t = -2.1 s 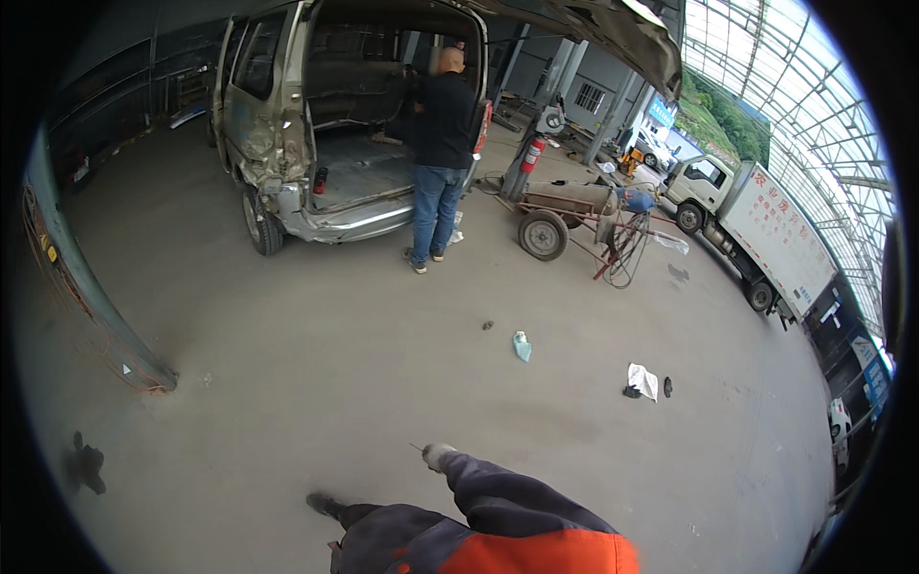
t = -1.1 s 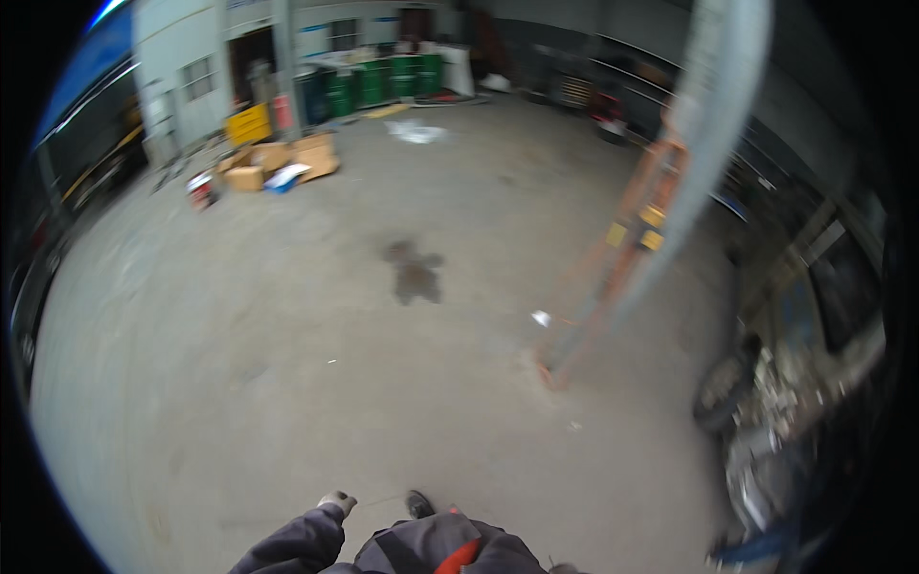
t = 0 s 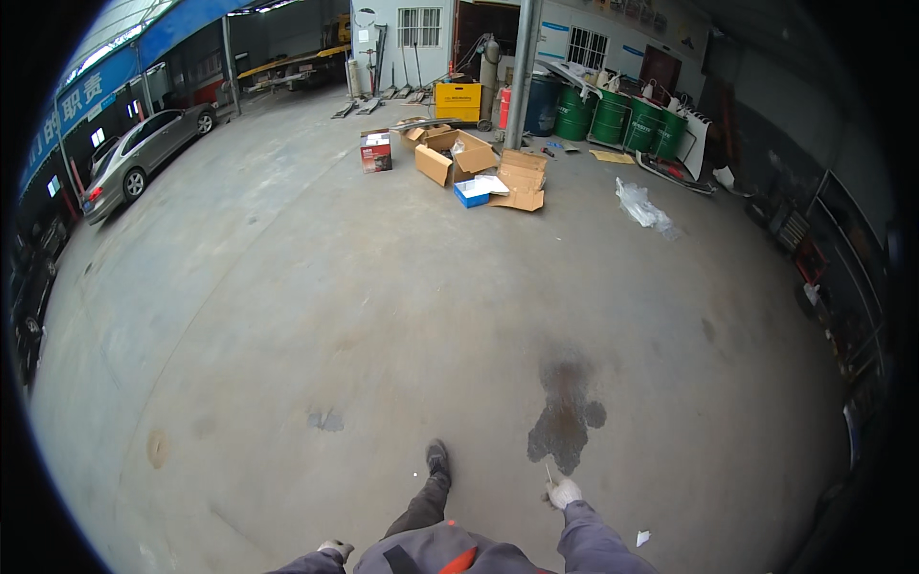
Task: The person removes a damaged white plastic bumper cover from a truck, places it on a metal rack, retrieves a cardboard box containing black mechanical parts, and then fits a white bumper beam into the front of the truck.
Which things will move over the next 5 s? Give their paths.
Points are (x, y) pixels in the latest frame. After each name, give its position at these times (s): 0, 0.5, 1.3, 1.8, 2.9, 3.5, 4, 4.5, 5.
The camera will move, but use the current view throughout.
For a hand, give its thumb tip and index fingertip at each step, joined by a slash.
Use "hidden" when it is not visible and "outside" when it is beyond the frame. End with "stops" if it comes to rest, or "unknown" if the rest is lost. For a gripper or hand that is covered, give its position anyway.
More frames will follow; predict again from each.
blue-handled screwdriver: (549, 474) (549, 462) (480, 199) hidden hidden hidden hidden hidden hidden
left hand: (350, 545)/(345, 550) (369, 341)/(364, 345) (377, 277)/(372, 286) (359, 187)/(358, 191) (376, 128)/(373, 132) (396, 122)/(391, 126) (407, 116)/(404, 120) stops
right hand: (547, 488)/(545, 487) (541, 461)/(540, 468) (482, 203)/(483, 204) (476, 223)/(481, 227) (449, 159)/(451, 163) (451, 138)/(450, 143) (447, 130)/(446, 134) (431, 139)/(429, 141) (440, 137)/(439, 142)

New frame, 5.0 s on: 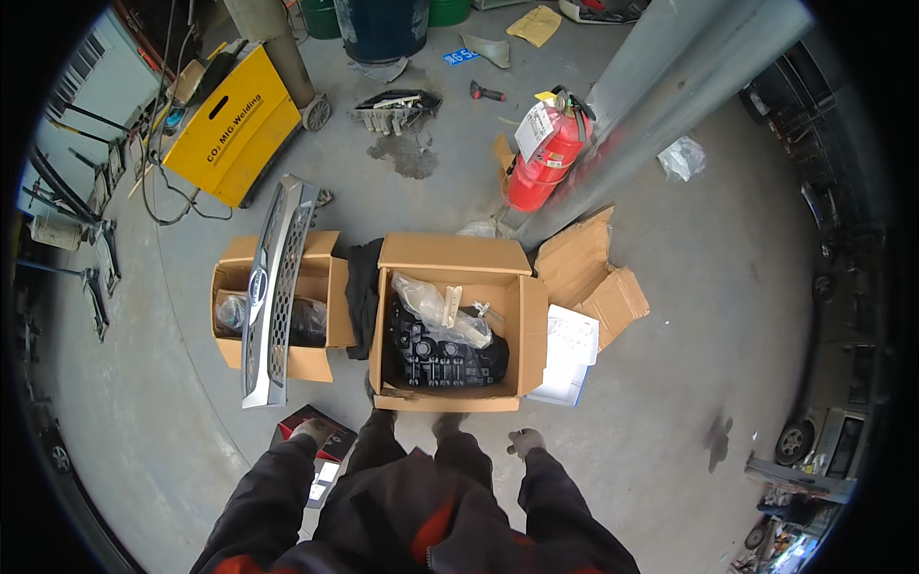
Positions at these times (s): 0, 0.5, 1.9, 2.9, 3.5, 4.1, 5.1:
large open cardboard box of black parts: (452, 324) (456, 325) (486, 397) (554, 502) (557, 507) (572, 530) outside
beige curved trim piece with metal bracket: (485, 311) (485, 311) (538, 385) (573, 529) (566, 539) (570, 557) hidden
left hand: (334, 428)/(327, 428) (392, 382)/(371, 377) (364, 393)/(350, 381) (537, 433)/(538, 412) (571, 412)/(576, 393) (606, 451)/(612, 434) outside
right hand: (511, 434)/(515, 440) (516, 372)/(530, 372) (552, 513)/(562, 519) outside (467, 562)/(455, 565) outside outside

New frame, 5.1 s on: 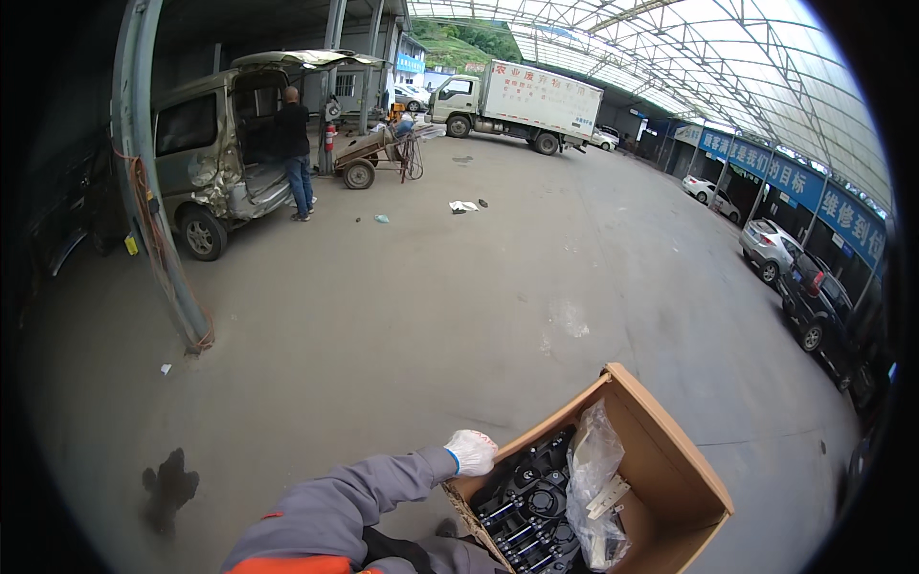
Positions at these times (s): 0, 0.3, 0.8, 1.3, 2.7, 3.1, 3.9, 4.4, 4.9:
large open cardboard box of black parts: (589, 488) (573, 388) (563, 283) (538, 228) (530, 172) (538, 160) (528, 151) (514, 141) (496, 137)
left hand: (489, 457)/(483, 453) (484, 383)/(480, 383) (498, 266)/(495, 267) (489, 230)/(485, 233) (506, 173)/(505, 175) (514, 160)/(513, 161) (510, 150)/(508, 152) (497, 140)/(495, 142) (481, 138)/(479, 139)
right hand: outside (620, 518)/(628, 529) (582, 385)/(589, 400) (572, 279)/(580, 288) (542, 185)/(546, 189) (542, 176)/(545, 179) (542, 160)/(544, 163) (528, 149)/(530, 151) (513, 142)/(516, 144)

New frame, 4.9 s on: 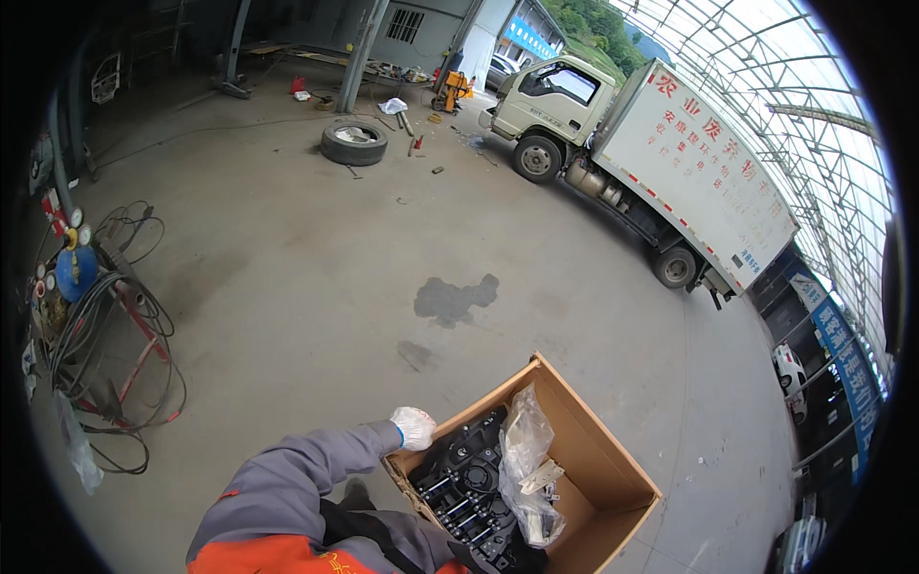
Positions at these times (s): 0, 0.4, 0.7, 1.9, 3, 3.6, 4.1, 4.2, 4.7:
large open cardboard box of black parts: (520, 474) (514, 331) (496, 250) (467, 148) (466, 115) (475, 103) (472, 96) (469, 96) (457, 94)
left hand: (426, 438)/(420, 433) (435, 302)/(429, 301) (424, 239)/(418, 240) (431, 143)/(428, 146) (440, 112)/(438, 113) (452, 101)/(449, 102) (448, 95)/(443, 95) (446, 95)/(441, 96) (430, 101)/(427, 102)
right hand: outside (545, 461)/(549, 476) (537, 338)/(542, 352) (488, 169)/(491, 176) (481, 126)/(484, 130) (484, 113)/(486, 116) (490, 105)/(492, 107) (489, 105)/(491, 107) (477, 96)/(479, 98)

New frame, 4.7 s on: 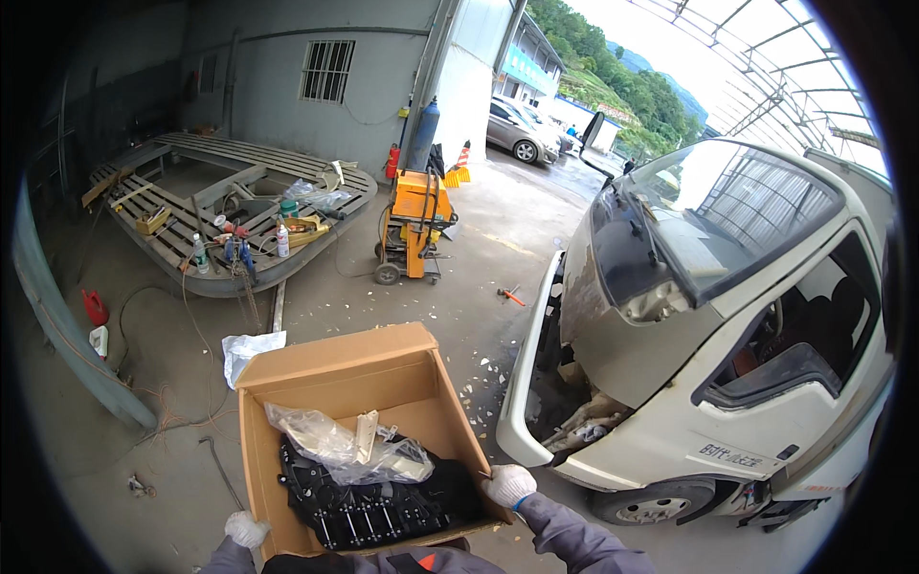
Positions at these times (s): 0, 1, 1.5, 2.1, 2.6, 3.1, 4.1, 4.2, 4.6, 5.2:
large open cardboard box of black parts: (366, 445) (318, 445) (317, 446) (325, 458) (332, 484) (341, 479) (339, 469) (335, 448) stops
beige curved trim piece with metal bracket: hidden hidden hidden (299, 451) (309, 481) (315, 483) (308, 430) (319, 412) (352, 326) (382, 237)
left hand: (258, 527)/(247, 529) (395, 546)/(400, 559) (436, 490)/(446, 499) (421, 477)/(434, 485) (416, 488)/(425, 492) (432, 459)/(440, 463) (403, 447)/(420, 466) (373, 423)/(376, 441) (370, 288)/(356, 325) (398, 201)/(384, 230)
right hand: (476, 478)/(487, 478) (349, 361)/(349, 362) (309, 360)/(309, 360) (297, 377)/(296, 371) (295, 411)/(291, 406) (312, 420)/(311, 416) (309, 427)/(304, 433) (322, 400)/(319, 411) (372, 293)/(358, 321) (373, 195)/(365, 211)

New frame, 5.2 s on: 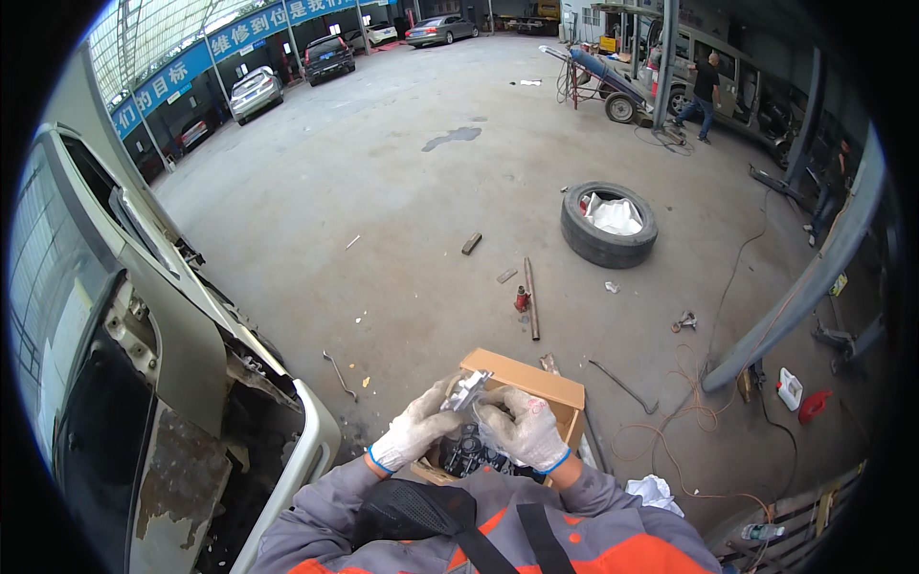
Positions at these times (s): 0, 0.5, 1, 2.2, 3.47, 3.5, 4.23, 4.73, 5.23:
beige curved trim piece with metal bracket: (465, 392) (482, 395) (463, 384) (433, 365) (396, 344) (408, 339) (378, 342) (374, 342) (384, 329)
blue-handled screwdriver: hidden hidden hidden hidden (449, 368) (440, 361) (432, 351) (467, 360) (437, 345)
left hand: (456, 415)/(464, 388) (466, 423)/(462, 363) (453, 401)/(454, 362) (403, 330)/(427, 339) (367, 325)/(385, 319) (377, 323)/(394, 317) (353, 326)/(368, 326) (344, 329)/(356, 324) (370, 331)/(377, 312)
right hand: (482, 415)/(485, 403) (491, 411)/(485, 393) (473, 402)/(459, 382) (466, 394)/(462, 393) (447, 418)/(446, 395) (447, 417)/(446, 396) (415, 410)/(418, 371) (431, 395)/(408, 370) (441, 396)/(420, 380)

